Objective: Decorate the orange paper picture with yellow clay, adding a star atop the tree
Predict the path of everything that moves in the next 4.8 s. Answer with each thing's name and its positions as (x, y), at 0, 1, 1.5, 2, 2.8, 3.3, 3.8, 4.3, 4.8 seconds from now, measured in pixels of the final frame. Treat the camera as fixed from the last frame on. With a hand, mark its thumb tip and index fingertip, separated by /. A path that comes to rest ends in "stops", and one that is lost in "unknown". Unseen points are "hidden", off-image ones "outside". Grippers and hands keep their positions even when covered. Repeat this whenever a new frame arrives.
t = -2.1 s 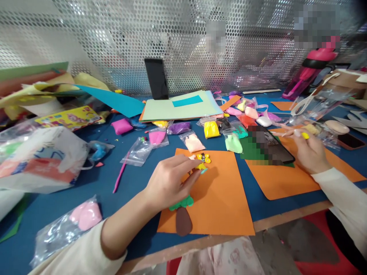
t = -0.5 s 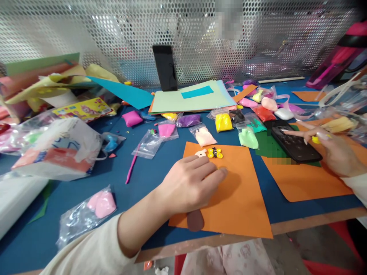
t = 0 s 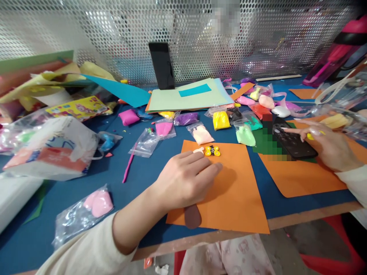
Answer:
yellow clay lump: (311, 136) (339, 142) (328, 135) (312, 136) (298, 138) (299, 131) (301, 125) (296, 123) (305, 122)
right hand: (315, 131)/(308, 142) (328, 134)/(329, 153) (323, 129)/(308, 137) (312, 128)/(301, 141) (297, 131)/(289, 142) unknown

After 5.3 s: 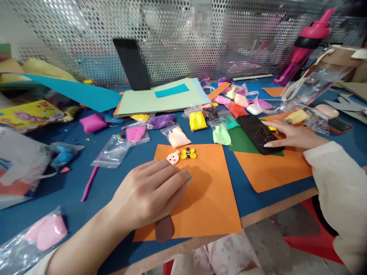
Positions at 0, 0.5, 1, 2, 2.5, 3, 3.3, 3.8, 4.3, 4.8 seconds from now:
black smartphone: (259, 134) (260, 134) (259, 135) (260, 135) (259, 134) (259, 135) (259, 135) (263, 131) (267, 128) (269, 129)
yellow clay lump: (272, 128) (272, 129) (272, 129) (277, 130) (280, 128) (273, 129) (269, 127) (279, 125) (289, 123) hidden
left hand: (185, 178)/(187, 179) (184, 179)/(186, 181) (185, 179)/(187, 180) (185, 181)/(187, 181) (184, 181)/(186, 182) (184, 182)/(187, 182) (181, 179)/(184, 180) (176, 171)/(178, 171) (167, 167)/(178, 154) (104, 164)/(109, 166)
right hand: (264, 144)/(255, 124) (267, 151)/(256, 123) (265, 149)/(257, 123) (270, 134)/(260, 127) (266, 131)/(260, 129) (253, 133)/(261, 130) (247, 135)/(263, 137) unknown

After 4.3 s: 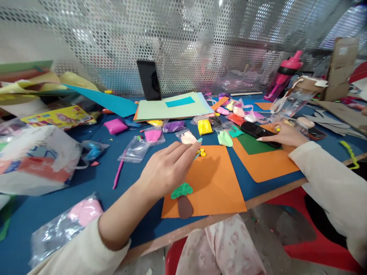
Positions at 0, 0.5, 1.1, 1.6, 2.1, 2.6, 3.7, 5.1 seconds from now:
yellow clay lump: (278, 130) hidden hidden hidden hidden hidden (215, 157) (218, 159)
left hand: (192, 156)/(201, 146) (145, 153)/(143, 157) (160, 175)/(160, 158) (169, 183)/(170, 160) (166, 192)/(170, 164) (165, 201)/(171, 178) (201, 165)/(204, 156) (197, 174)/(198, 167)
right hand: (258, 138)/(270, 126) (240, 140)/(231, 141) (223, 127)/(219, 138) (220, 128)/(219, 138) (218, 129)/(222, 142) (217, 128)/(230, 141) (198, 171)/(197, 173) (200, 165)/(202, 175)

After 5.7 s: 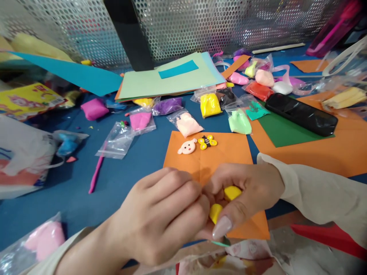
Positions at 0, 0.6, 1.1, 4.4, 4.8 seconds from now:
yellow clay lump: (232, 193) (227, 188) (231, 192) (246, 187) hidden
small yellow clay piece: (216, 213) (208, 218) (211, 212) hidden (209, 208)
right hand: (216, 235)/(225, 229) (205, 220)/(217, 230) (208, 223)/(225, 222) (223, 202)/(212, 206) (215, 197)/(220, 210)

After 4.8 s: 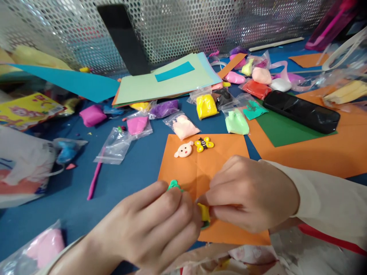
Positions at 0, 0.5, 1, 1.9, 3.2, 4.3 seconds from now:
small yellow clay piece: (204, 213) (202, 206) (199, 192) (199, 198) (196, 202) hidden
left hand: (196, 219)/(192, 213) (195, 222)/(193, 207) (182, 200)/(182, 206) (193, 221)/(190, 198) (184, 206)/(188, 197) unknown
right hand: (211, 202)/(217, 214) (206, 205)/(225, 210) (208, 188)/(237, 194) (206, 197)/(231, 201) (205, 195)/(220, 204) (207, 175)/(192, 168)

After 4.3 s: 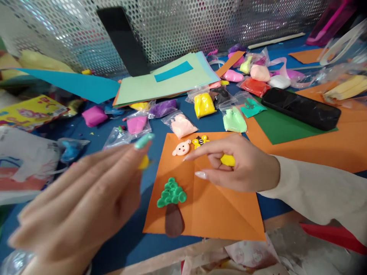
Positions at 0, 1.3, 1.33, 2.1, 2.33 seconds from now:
right hand: (203, 172)/(188, 165) (202, 160)/(200, 166) (201, 161)/(199, 166) stops

